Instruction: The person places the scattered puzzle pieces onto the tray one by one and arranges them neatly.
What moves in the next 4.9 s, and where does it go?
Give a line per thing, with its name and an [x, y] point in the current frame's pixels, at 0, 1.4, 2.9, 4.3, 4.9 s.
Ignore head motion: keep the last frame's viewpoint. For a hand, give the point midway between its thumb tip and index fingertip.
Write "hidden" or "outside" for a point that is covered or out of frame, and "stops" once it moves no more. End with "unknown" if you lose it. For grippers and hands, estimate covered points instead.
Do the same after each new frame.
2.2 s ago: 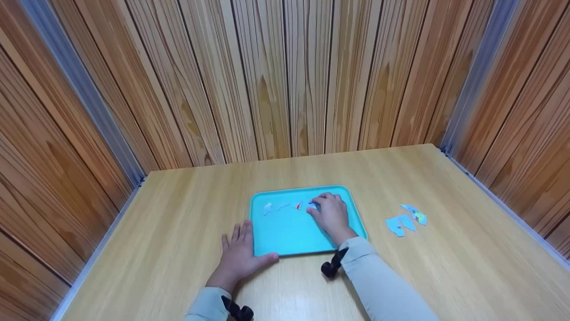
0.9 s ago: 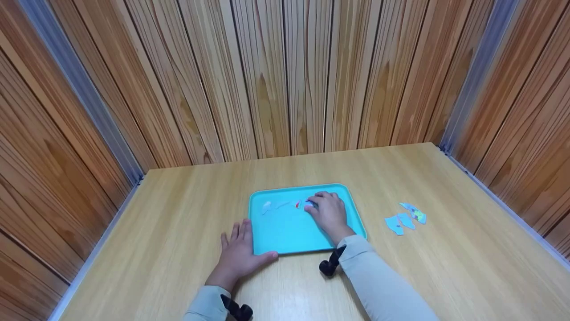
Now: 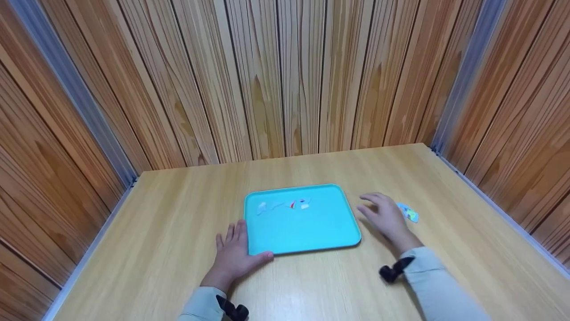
narrow plain blue puzzle piece: hidden [397, 219] [373, 207] [328, 205] [328, 203]
right hand: [363, 201] [398, 217] [375, 203] [331, 200] [328, 199]

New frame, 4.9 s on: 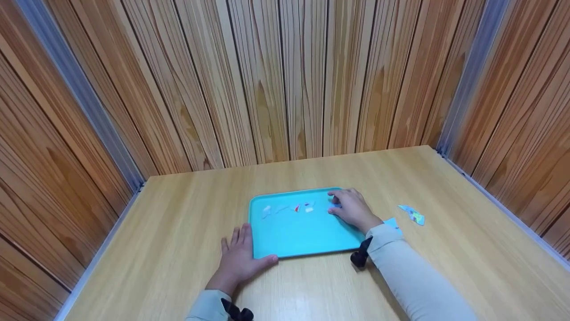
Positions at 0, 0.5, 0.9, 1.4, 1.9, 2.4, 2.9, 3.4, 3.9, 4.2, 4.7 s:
right hand: [332, 202] [330, 199] [330, 199] [331, 198] [361, 197] [385, 210] [393, 223] [397, 223] [398, 224] [396, 224] [393, 224]

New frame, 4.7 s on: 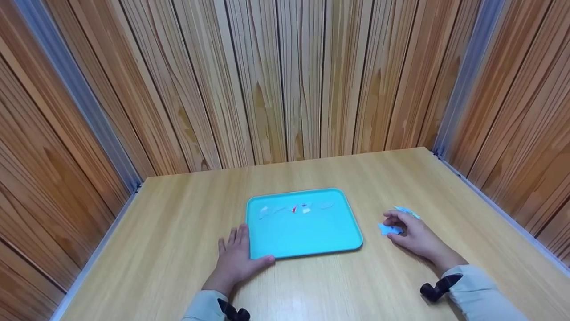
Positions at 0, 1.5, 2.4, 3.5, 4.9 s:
wide blue puzzle piece with dark dot: [390, 229] [343, 220] [318, 226] [287, 227] [273, 227]
right hand: [389, 224] [342, 213] [317, 219] [285, 221] [272, 221]

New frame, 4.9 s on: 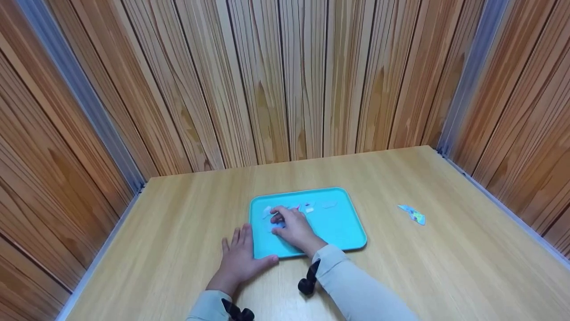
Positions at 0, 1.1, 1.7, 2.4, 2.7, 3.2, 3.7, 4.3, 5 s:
blue puzzle piece with yellow-green pattern: [414, 214] [414, 214] [414, 213] [403, 214] [392, 215] [389, 215] [381, 210] [349, 211] [329, 218]
right hand: [275, 221] [370, 201] [419, 209] [408, 210] [396, 212] [393, 211] [386, 206] [353, 204] [332, 211]

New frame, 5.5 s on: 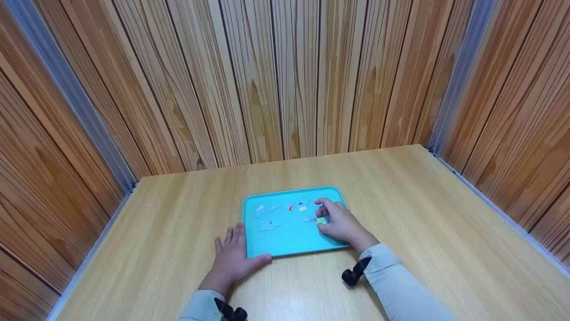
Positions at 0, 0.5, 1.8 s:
blue puzzle piece with yellow-green pattern: [315, 220] [306, 223] [299, 222]
right hand: [320, 215] [311, 217] [305, 216]

